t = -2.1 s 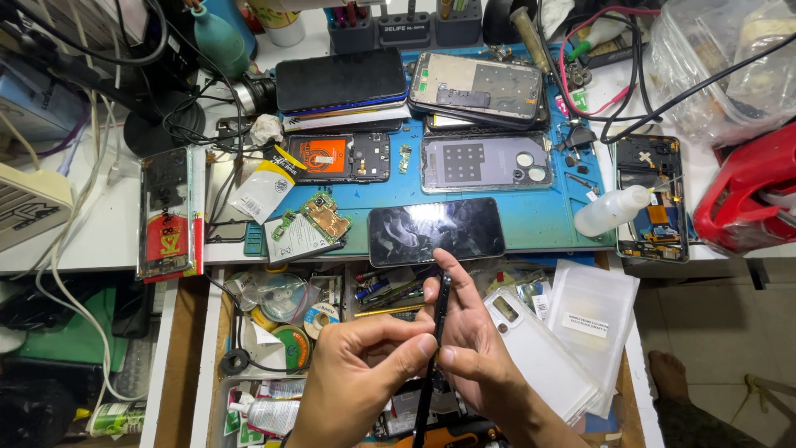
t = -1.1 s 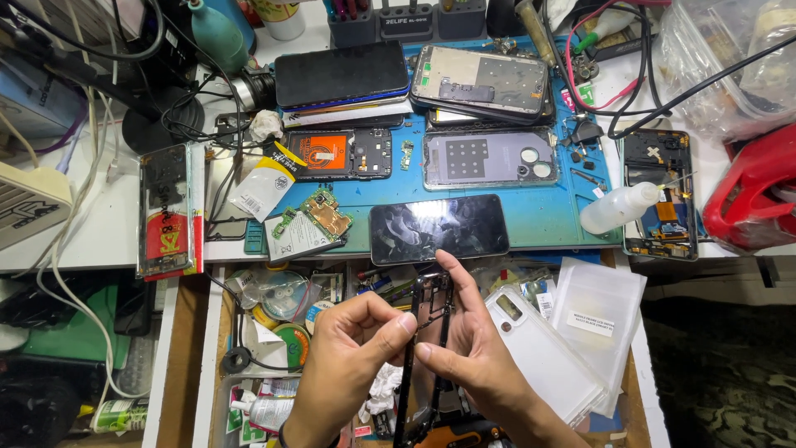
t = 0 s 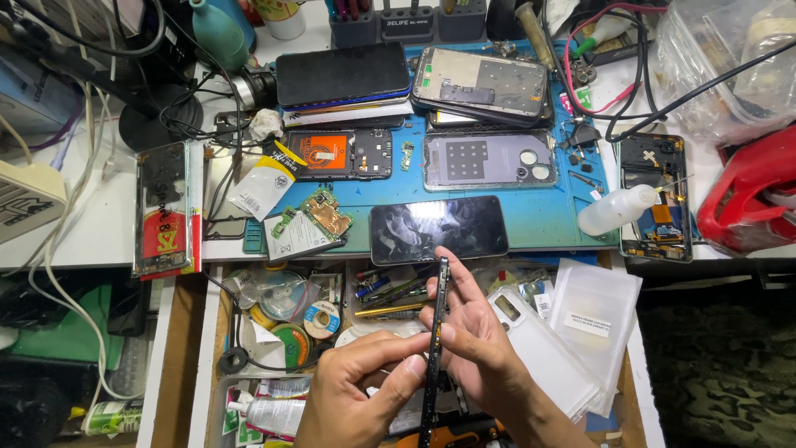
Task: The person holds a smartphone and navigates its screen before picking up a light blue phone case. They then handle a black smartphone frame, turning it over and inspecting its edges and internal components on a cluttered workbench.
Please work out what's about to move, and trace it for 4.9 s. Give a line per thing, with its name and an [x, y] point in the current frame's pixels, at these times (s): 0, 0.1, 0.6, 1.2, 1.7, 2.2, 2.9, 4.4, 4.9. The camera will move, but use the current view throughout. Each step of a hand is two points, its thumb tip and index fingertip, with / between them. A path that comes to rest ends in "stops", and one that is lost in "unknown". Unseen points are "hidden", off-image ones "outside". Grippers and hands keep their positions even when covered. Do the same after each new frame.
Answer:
black smartphone frame: [434, 352] [434, 352] [428, 350] [431, 348] [428, 350] [430, 350] [434, 332] [416, 373] [423, 351]
left hand: [421, 362]/[434, 339] [421, 362]/[432, 339] [419, 344]/[422, 331] [422, 338]/[412, 339] [423, 338]/[412, 341] [395, 339]/[422, 318] [417, 367]/[423, 336] [414, 343]/[427, 333] [431, 347]/[440, 342]
right hand: [443, 329]/[437, 246] [441, 330]/[440, 245] [431, 333]/[462, 240] [429, 335]/[474, 243] [428, 334]/[468, 243] [441, 320]/[450, 247] [458, 317]/[452, 259] [460, 314]/[454, 326] [478, 338]/[467, 337]

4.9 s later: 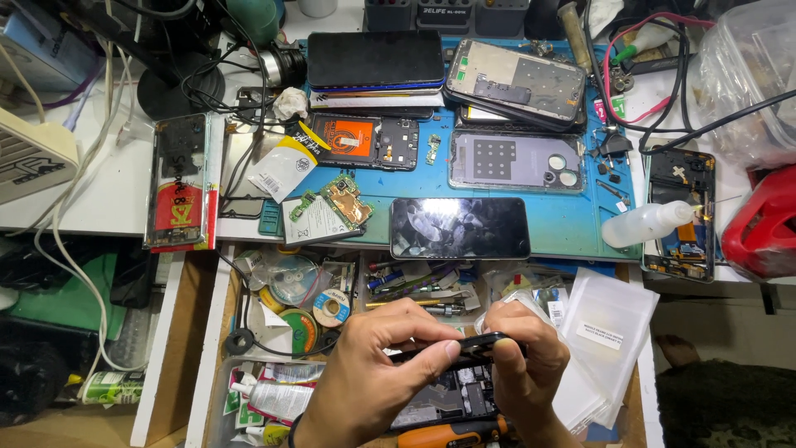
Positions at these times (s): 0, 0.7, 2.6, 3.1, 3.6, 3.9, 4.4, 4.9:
black smartphone frame: [445, 350] [427, 361] [361, 352] [364, 350] [358, 352] [364, 351] [358, 352] [382, 355]
black smartphone with smudged screen: [459, 228] [459, 228] outside outside outside outside outside hidden
left hand: [456, 347]/[465, 342] [416, 347]/[429, 336] [336, 336]/[339, 317] [346, 333]/[347, 319] [325, 340]/[325, 317] [336, 340]/[333, 313] [329, 344]/[326, 317] [367, 338]/[370, 318]
right hand: [504, 342]/[489, 340] [502, 280]/[459, 272] outside unknown

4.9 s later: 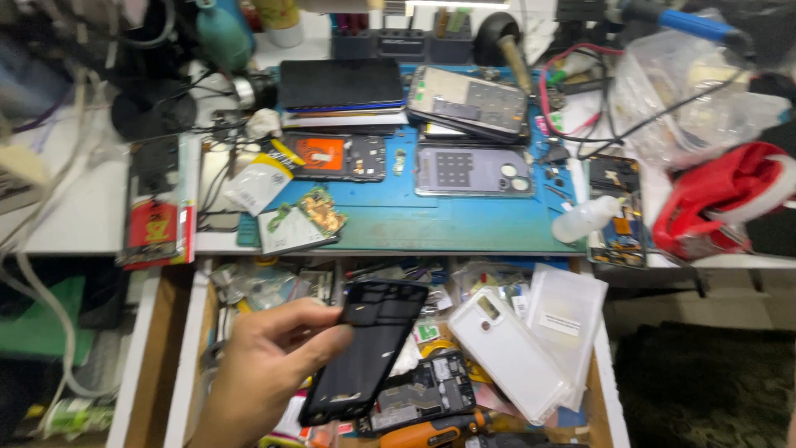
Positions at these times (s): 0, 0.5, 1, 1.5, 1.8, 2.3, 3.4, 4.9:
black smartphone frame: [364, 352] [405, 341] [435, 302] [425, 309] [425, 307] [430, 309] [429, 312] [427, 291]
left hand: [349, 336]/[352, 318] [415, 318]/[413, 300] [378, 258]/[399, 229] [413, 297]/[423, 307] [409, 293]/[417, 306] [412, 297]/[412, 306] [407, 285]/[409, 299] [409, 289]/[416, 266]
right hand: [702, 338]/[735, 278] [396, 343]/[464, 246] [428, 300]/[450, 219] [417, 316]/[429, 236] [410, 307]/[434, 234] [405, 319]/[450, 237] [404, 330]/[450, 235] [421, 299]/[437, 231]

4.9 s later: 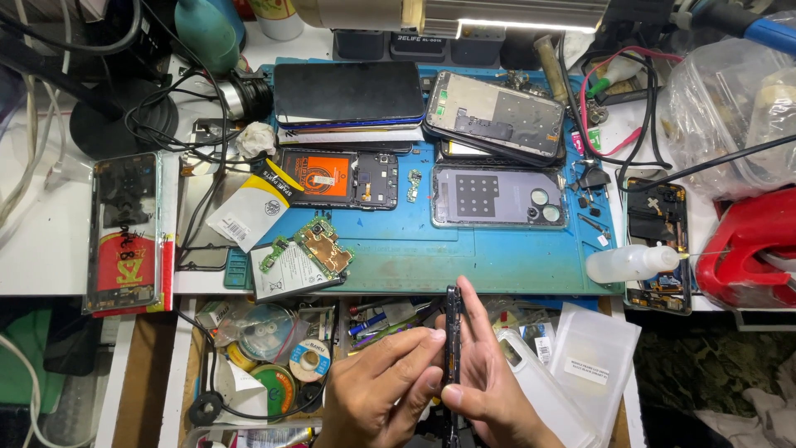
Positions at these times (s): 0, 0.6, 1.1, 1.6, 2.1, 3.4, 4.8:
black smartphone frame: [453, 367] [452, 358] [453, 348] [461, 352] [458, 366] [462, 373] [454, 358]
left hand: [434, 373]/[439, 338] [443, 376]/[449, 345] [437, 363]/[441, 334] [436, 361]/[440, 326] [421, 359]/[420, 317] [419, 354]/[428, 341] [403, 327]/[417, 297]
right hand: [449, 387]/[457, 275] [457, 391]/[449, 277] [438, 377]/[461, 270] [427, 369]/[491, 272] [439, 373]/[491, 271] [466, 384]/[470, 271] [430, 368]/[499, 270]

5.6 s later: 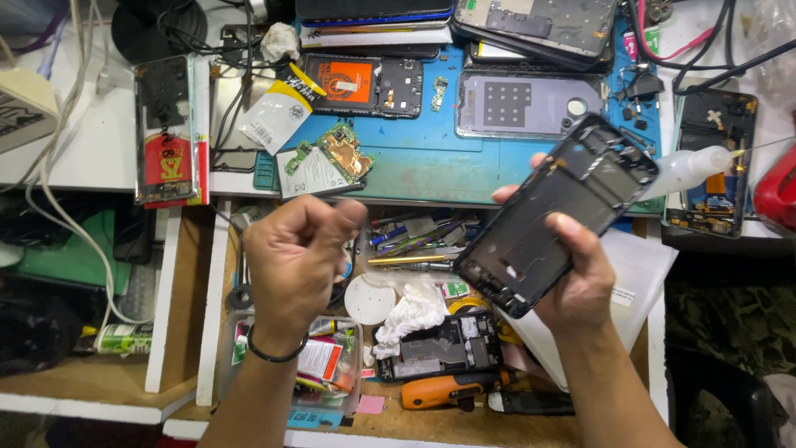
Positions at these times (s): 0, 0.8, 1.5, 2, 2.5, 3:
black smartphone frame: [557, 214] [600, 223] [465, 324] [499, 317] [497, 326] [497, 318]
white glue tube: [316, 358] [299, 358] [388, 323] [432, 291] [434, 306] [432, 292]
left hand: [350, 214]/[349, 238] [258, 368]/[262, 333] [354, 328]/[355, 317] [423, 278]/[413, 282] [423, 276]/[378, 296] [416, 268]/[383, 289]
right hand: [557, 220]/[534, 165] [608, 236]/[581, 156] [491, 330]/[458, 309] [514, 306]/[441, 314] [510, 308]/[449, 320] [511, 304]/[439, 313]

